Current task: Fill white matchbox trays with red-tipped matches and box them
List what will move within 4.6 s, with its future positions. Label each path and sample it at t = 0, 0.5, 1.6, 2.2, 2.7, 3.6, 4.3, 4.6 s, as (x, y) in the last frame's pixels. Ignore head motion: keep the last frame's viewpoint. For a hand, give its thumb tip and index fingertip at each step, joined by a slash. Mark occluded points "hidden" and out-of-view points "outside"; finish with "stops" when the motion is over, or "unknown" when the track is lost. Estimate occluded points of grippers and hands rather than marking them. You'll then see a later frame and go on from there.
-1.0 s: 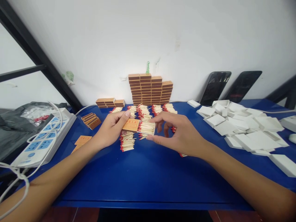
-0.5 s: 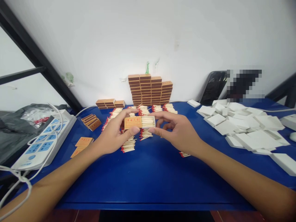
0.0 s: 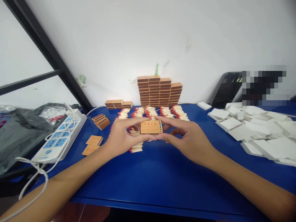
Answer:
orange matchbox sleeve: (150, 127) (140, 109) (138, 103) stops
left hand: (154, 137)/(150, 120) (142, 117)/(138, 107) (134, 104)/(135, 106) (134, 105)/(136, 106) (131, 104)/(137, 106) (132, 106)/(136, 109) (135, 105)/(138, 106) (134, 105)/(139, 106)
right hand: (156, 134)/(154, 114) (159, 131)/(158, 107) (167, 122)/(163, 126) (166, 123)/(163, 127) (165, 125)/(160, 128) stops

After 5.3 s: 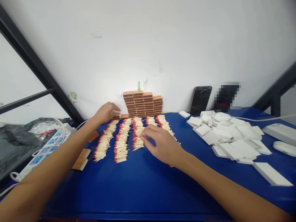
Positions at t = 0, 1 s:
left hand: (118, 114)/(120, 112) (106, 110)/(95, 114)

